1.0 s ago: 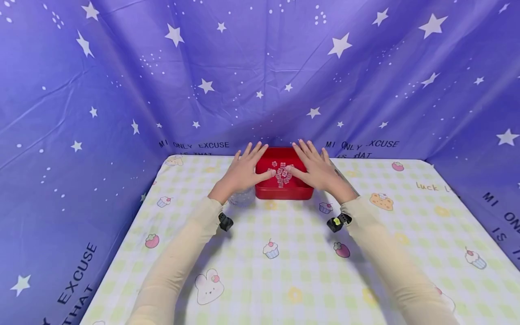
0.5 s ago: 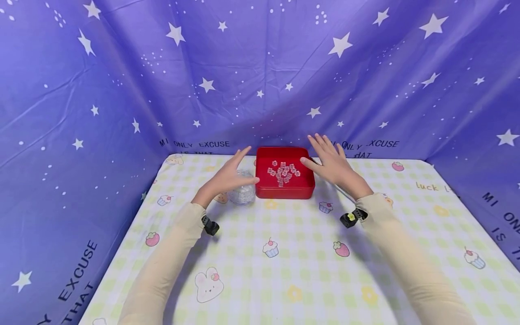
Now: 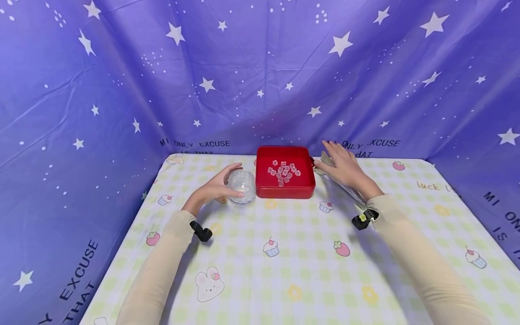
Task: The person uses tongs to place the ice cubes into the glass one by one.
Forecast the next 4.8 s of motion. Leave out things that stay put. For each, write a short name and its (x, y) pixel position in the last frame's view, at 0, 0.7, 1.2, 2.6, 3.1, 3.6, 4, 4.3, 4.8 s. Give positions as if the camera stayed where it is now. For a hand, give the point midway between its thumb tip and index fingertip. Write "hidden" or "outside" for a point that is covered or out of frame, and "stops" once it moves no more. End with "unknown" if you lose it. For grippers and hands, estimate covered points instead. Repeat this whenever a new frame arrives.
clear textured glass: (241, 186) (241, 186) (241, 186) (269, 187) (281, 198) (284, 203) stops
metal tongs: (344, 185) (341, 178) stops
left hand: (249, 178) (248, 184) (248, 184) (277, 184) (290, 196) (294, 201) (294, 203) (293, 204) (289, 203)
right hand: (327, 150) (345, 169) (344, 183) stops

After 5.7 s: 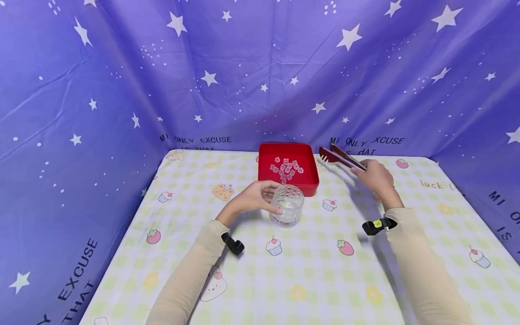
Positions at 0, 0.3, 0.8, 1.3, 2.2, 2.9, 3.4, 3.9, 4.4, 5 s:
metal tongs: (351, 162) (352, 152) (342, 142) (336, 135) (325, 153) (317, 160) (310, 161) stops
right hand: (362, 167) (366, 157) (357, 146) (351, 139) (336, 156) (327, 162) (322, 163) stops

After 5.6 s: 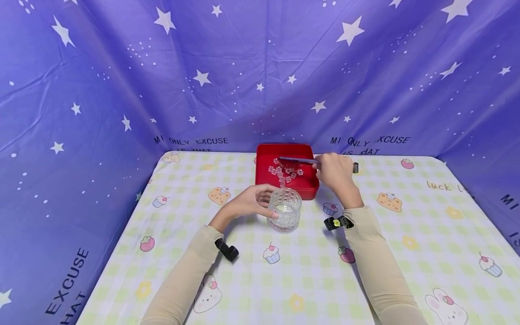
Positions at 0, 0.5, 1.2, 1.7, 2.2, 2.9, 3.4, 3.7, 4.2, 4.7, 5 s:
metal tongs: (310, 162) (314, 154) (322, 145) (322, 148) (318, 159) (308, 173) (306, 177) stops
small clear ice cube: (286, 169) (288, 157) (290, 148) (290, 155) (289, 173) (285, 191) (284, 195) (284, 196) hidden hidden hidden
right hand: (324, 166) (329, 156) (342, 146) (343, 150) (341, 159) (330, 171) (329, 174) stops

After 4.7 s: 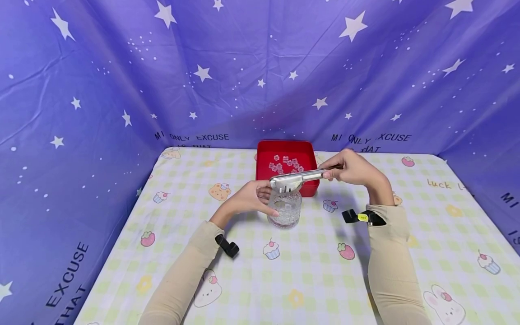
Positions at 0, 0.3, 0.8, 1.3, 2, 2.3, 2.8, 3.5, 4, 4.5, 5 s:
metal tongs: (306, 176) (306, 174) (311, 157) (318, 158) (320, 162) (320, 163) (321, 164) (322, 164) (323, 161) (324, 155) (326, 149)
right hand: (328, 175) (328, 172) (332, 157) (331, 159) (333, 165) (333, 166) (334, 168) (335, 166) (337, 163) (339, 155) (347, 151)

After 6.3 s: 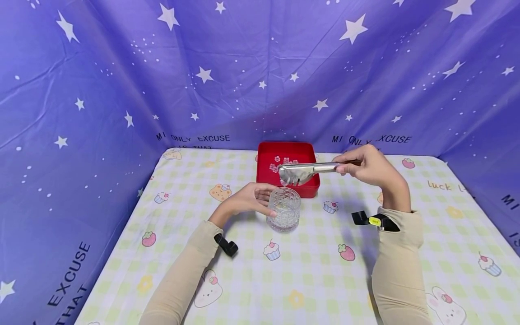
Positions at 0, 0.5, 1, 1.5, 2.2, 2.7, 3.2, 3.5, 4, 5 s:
metal tongs: (320, 168) (319, 172) (317, 174) (317, 176) (317, 174) (318, 162) (324, 157) (326, 160) (326, 164) (322, 162)

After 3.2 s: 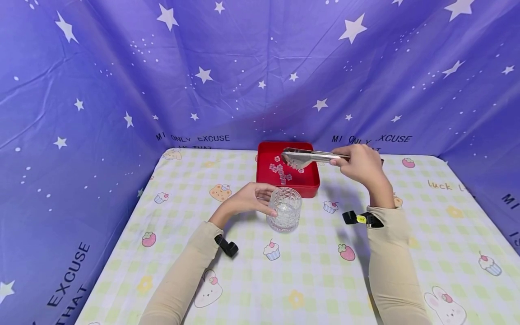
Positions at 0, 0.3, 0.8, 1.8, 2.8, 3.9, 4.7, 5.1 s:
metal tongs: (324, 157) (326, 160) (326, 164) (321, 162) (325, 168) (332, 154) (331, 178) (324, 183)
small clear ice cube: hidden hidden hidden hidden (297, 179) (299, 157) (291, 193) hidden
right hand: (339, 158) (339, 159) (337, 164) (335, 161) (332, 169) (340, 153) (341, 179) (332, 185)

